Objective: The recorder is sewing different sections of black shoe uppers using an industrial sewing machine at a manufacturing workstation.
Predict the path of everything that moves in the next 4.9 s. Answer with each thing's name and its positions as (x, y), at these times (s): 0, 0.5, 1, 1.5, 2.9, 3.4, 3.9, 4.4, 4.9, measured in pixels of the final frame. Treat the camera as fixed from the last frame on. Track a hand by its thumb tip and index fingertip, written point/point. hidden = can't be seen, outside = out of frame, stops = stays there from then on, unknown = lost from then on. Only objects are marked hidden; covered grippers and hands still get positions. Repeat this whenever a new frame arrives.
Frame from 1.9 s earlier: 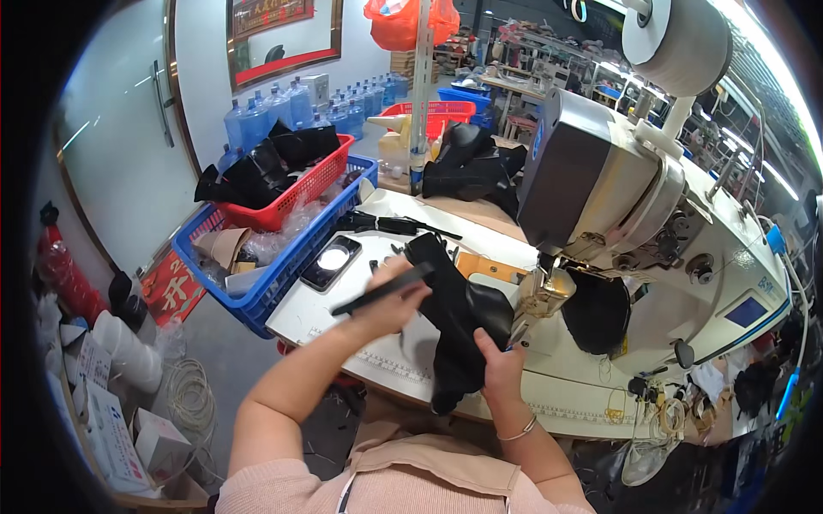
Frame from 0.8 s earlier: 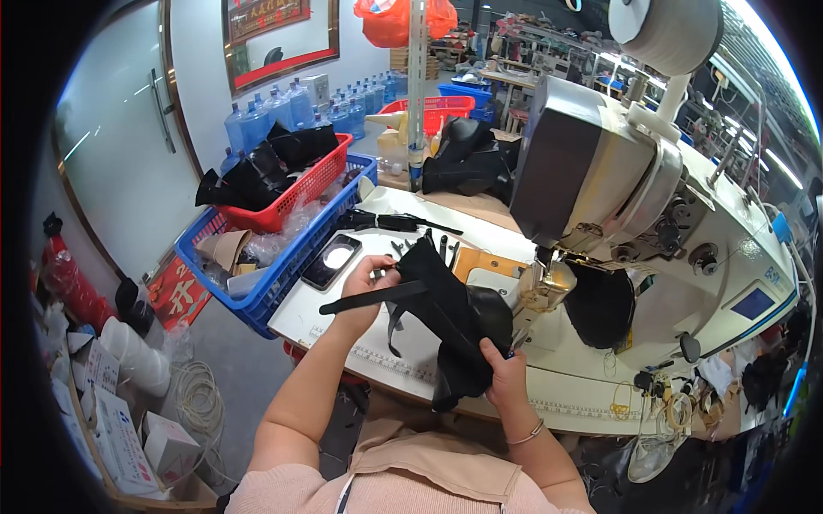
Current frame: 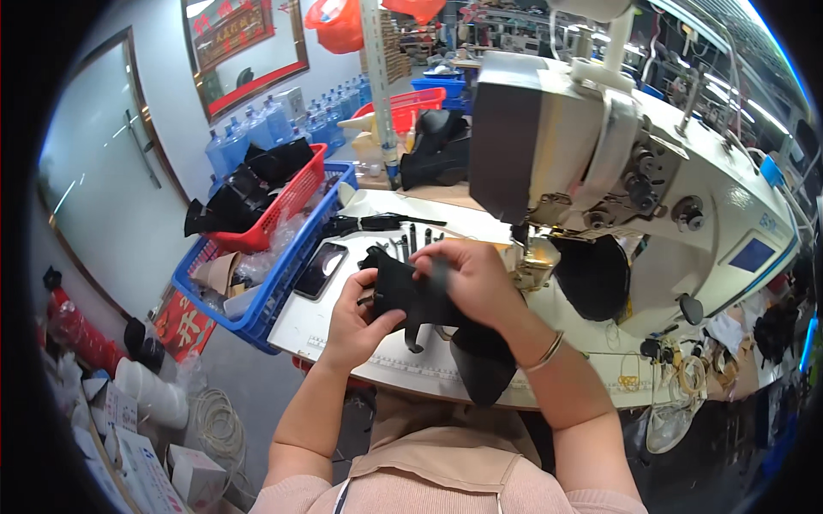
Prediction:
black boot upper: (450, 315) (441, 318) (429, 316) (449, 355) (426, 340) (423, 341) (424, 347) (422, 341) (364, 285)
black leather strap: (437, 274) (435, 255) (430, 254) (543, 353) (470, 373) (472, 367) (471, 372) (465, 365) (429, 345)
left hand: (402, 316)/(383, 272) (389, 318)/(370, 279) (363, 359)/(413, 365) (382, 307)/(413, 294) (467, 384)/(469, 360) (472, 381)/(473, 352) (475, 392)/(476, 337) (439, 397)/(424, 327) (383, 320)/(397, 309)
right hand: (423, 259)/(415, 260) (405, 233)/(399, 255) (402, 231)/(391, 255) (546, 350)/(509, 376) (477, 376)/(480, 375) (482, 372)/(477, 368) (483, 373)/(475, 367) (478, 383)/(469, 346) (469, 370)/(471, 322)

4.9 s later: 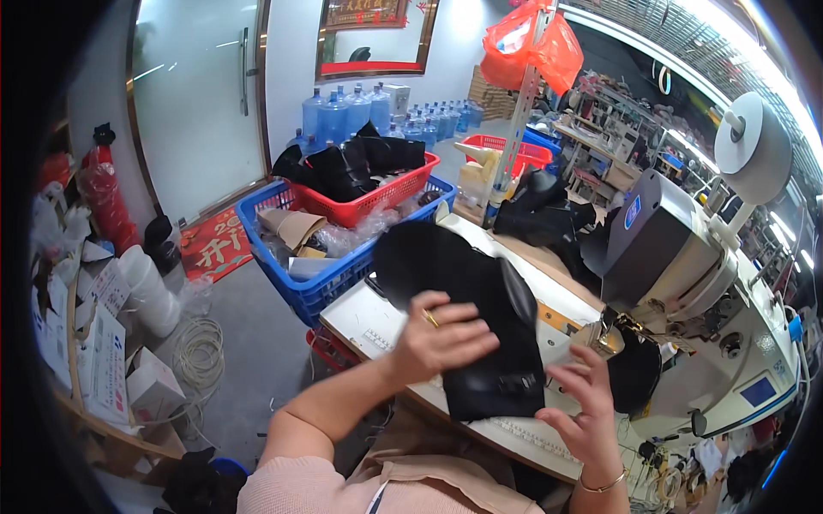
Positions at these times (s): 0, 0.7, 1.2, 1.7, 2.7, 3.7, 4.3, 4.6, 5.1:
black boot upper: (469, 308) (384, 163) (394, 160) (355, 361) (418, 376) (404, 383) (333, 72) (366, 169) (374, 168)
left hand: (471, 346)/(491, 342) (366, 200)/(374, 199) (380, 136)/(378, 124) (289, 317)/(300, 311) (409, 400)/(413, 386) (410, 423)/(408, 410) (347, 101)/(349, 94) (372, 197)/(369, 198) (425, 287)/(430, 262)
right hand: (531, 416)/(550, 376) (548, 452)/(553, 447) (522, 404)/(526, 400) (404, 304)/(417, 288) (429, 349)/(474, 311) (412, 332)/(421, 298) (571, 447)/(586, 434) (571, 460)/(583, 450) (586, 451)/(591, 441)

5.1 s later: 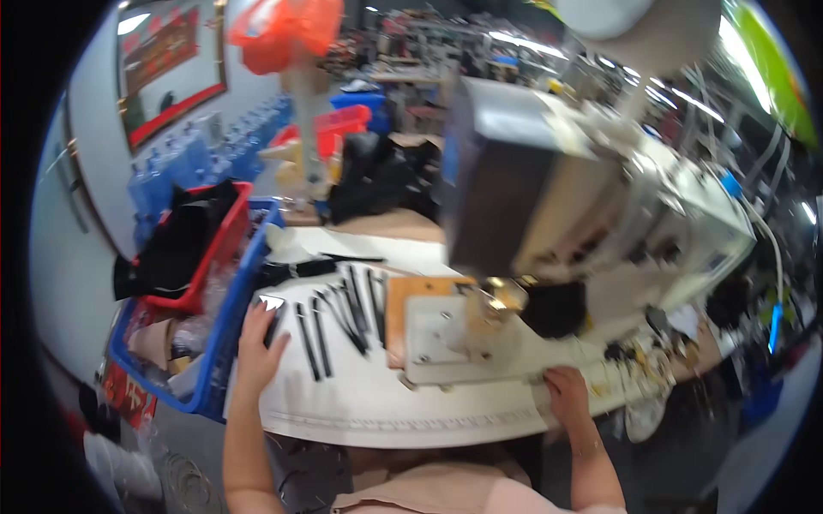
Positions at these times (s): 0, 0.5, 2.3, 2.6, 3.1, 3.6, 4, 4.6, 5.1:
black boot upper: (554, 310) (536, 302) (386, 447) (382, 448) (374, 449) (372, 458) (370, 453) (380, 389) (383, 389)
left hand: (284, 338)/(272, 310) (441, 456)/(446, 436) (387, 385)/(389, 370) (395, 389)/(396, 380) (398, 386)/(393, 379) (399, 403)/(401, 384) (386, 414)/(376, 339) (381, 448)/(378, 433) (381, 445)/(388, 418)
right hand: (548, 386)/(546, 375) (550, 277)/(560, 265) (419, 386)/(414, 381) (420, 389)/(418, 380) (422, 400)/(421, 398) (415, 402)/(416, 400) (404, 394)/(407, 383) (412, 453)/(410, 440) (408, 441)/(400, 425)

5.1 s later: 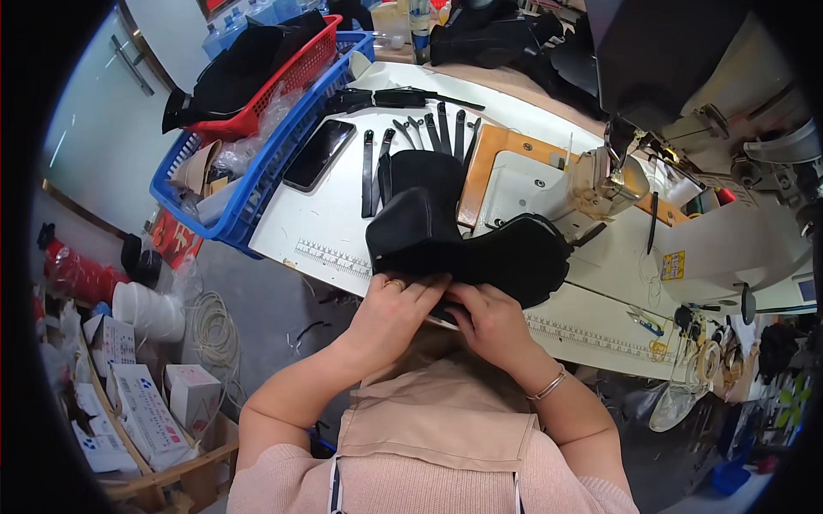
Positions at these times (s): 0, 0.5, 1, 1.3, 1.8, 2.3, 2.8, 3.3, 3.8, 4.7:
black boot upper: (450, 238) (449, 238) (449, 238) (451, 237) (453, 242) (452, 242) (454, 242) (453, 238) (465, 232) (468, 248)
left hand: (421, 308)/(441, 278) (429, 320)/(428, 303) (425, 306)/(425, 298) (430, 317)/(433, 307) (404, 320)/(408, 290) (416, 322)/(428, 296) (431, 323)/(438, 295) (427, 325)/(439, 294) (420, 307)/(436, 296) (430, 319)/(438, 313)
right hand: (452, 314)/(451, 291) (455, 300)/(448, 281) (455, 300)/(448, 280) (453, 301)/(446, 283) (448, 332)/(441, 315) (451, 337)/(443, 317) (446, 328)/(451, 301) (461, 319)/(454, 308) (449, 331)/(453, 315) (458, 331)/(454, 319)

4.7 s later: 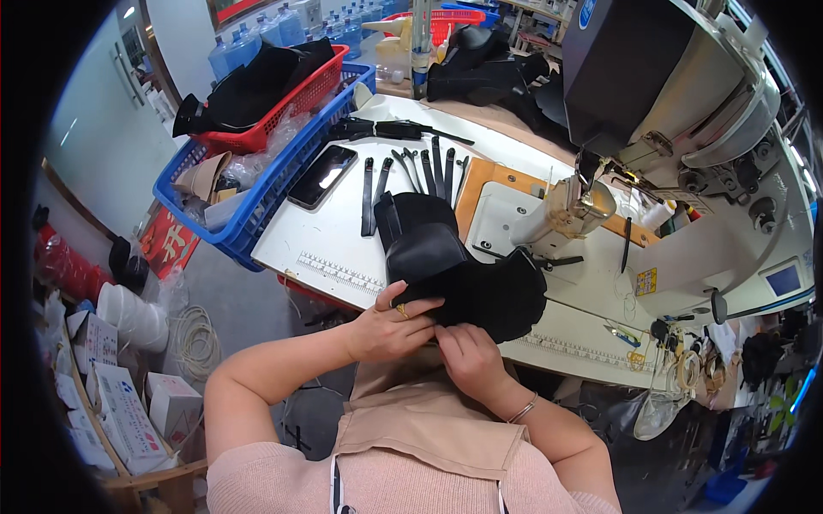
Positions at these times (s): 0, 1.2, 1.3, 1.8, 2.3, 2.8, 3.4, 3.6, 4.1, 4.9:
black boot upper: (457, 270) (522, 210) (520, 205) (522, 206) (536, 205) (547, 202) (551, 206) (552, 205) (544, 206) (545, 205)
left hand: (420, 334)/(427, 329) (533, 118)/(521, 98) (541, 120)/(536, 95) (561, 132)/(557, 105) (535, 247)/(567, 220) (560, 229)/(571, 223) (552, 229)/(568, 222) (553, 229)/(569, 223) (547, 226)/(570, 220) (547, 224)/(563, 219)
right hand: (446, 345)/(443, 333) (594, 217)/(586, 224) (583, 224)/(577, 229) (560, 225)/(555, 234) (565, 229)/(563, 241) (616, 248)/(624, 237) (601, 237)/(598, 210) (601, 238)/(599, 211) (600, 240)/(595, 219) (603, 235)/(596, 212)

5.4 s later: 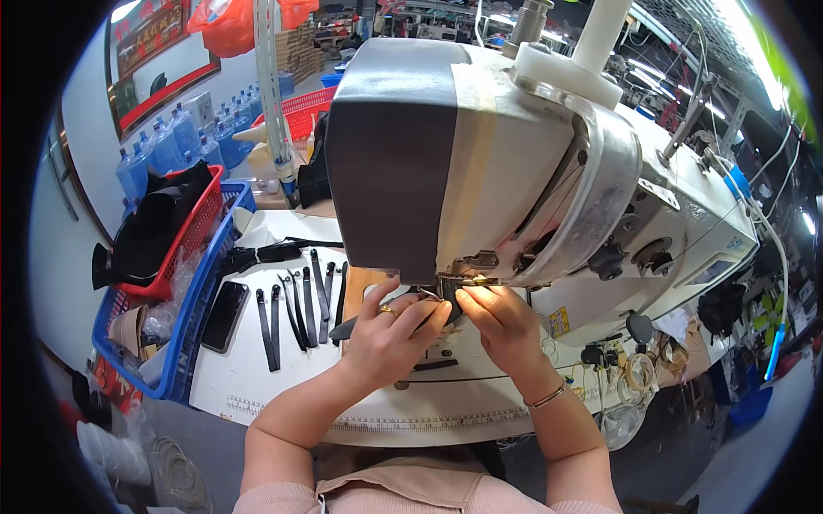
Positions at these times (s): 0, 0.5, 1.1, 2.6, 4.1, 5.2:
black boot upper: (414, 308) (412, 306) (407, 304) (391, 295) (424, 318) (423, 308)
left hand: (426, 324)/(441, 309) (423, 327)/(438, 315) (425, 332)/(438, 315) (425, 311)/(427, 304) (404, 347)/(433, 320) (405, 335)/(435, 314)
right hand: (476, 313)/(462, 294) (480, 313)/(461, 299) (472, 313)/(461, 298) (611, 315)/(618, 306) (483, 312)/(465, 298) (486, 303)/(469, 293)

